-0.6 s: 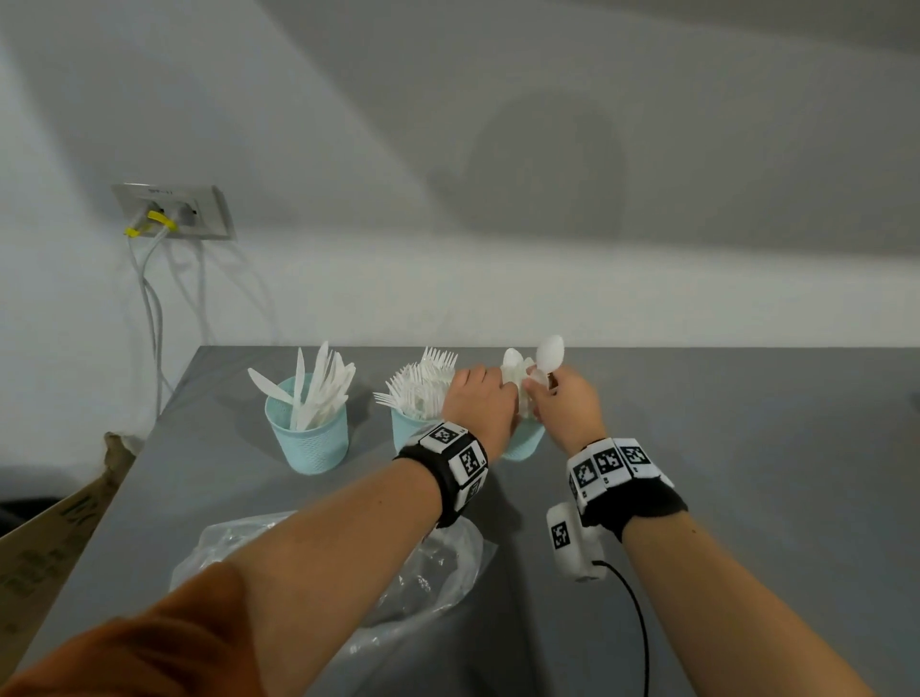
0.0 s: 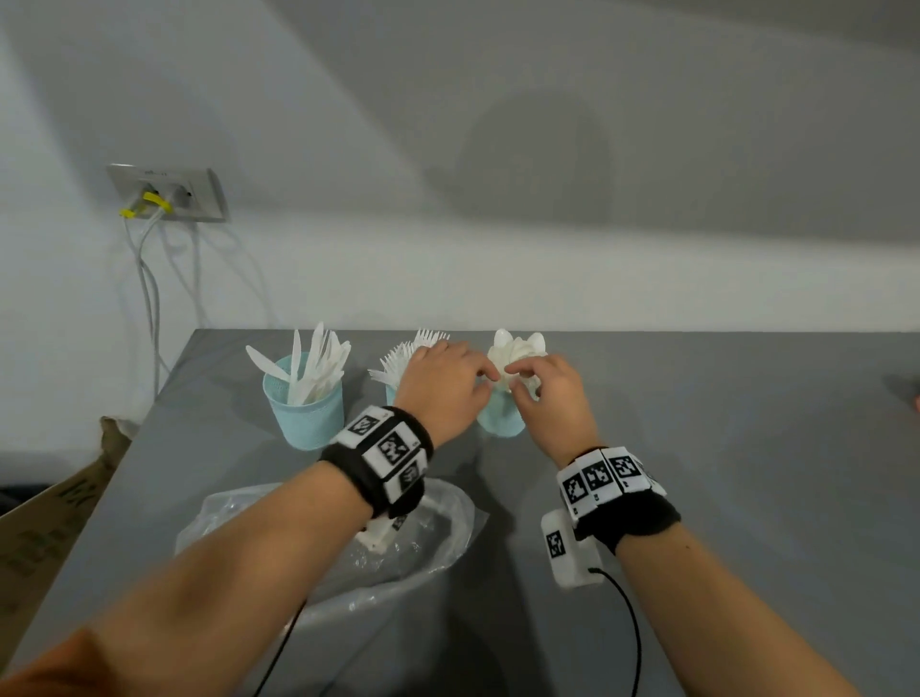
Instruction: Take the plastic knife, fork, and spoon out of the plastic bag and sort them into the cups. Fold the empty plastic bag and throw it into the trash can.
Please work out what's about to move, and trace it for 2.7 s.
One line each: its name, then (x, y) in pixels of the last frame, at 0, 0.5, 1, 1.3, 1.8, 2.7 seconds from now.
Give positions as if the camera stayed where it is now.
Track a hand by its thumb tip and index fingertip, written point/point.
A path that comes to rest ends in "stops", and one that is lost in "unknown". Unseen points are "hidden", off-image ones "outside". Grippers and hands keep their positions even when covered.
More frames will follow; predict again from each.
clear plastic bag: (345, 549) (334, 555) (316, 561) (335, 560) (311, 550) (327, 540)
left hand: (491, 375)/(497, 369) (241, 524)/(236, 483) (244, 522)/(242, 541) (210, 553)/(191, 528) (194, 567)/(222, 508) (256, 590)/(276, 545)
right hand: (514, 382)/(507, 370) (442, 523)/(451, 510) (410, 482)/(418, 525) (490, 507)/(486, 485) (468, 542)/(435, 497) (425, 495)/(433, 476)

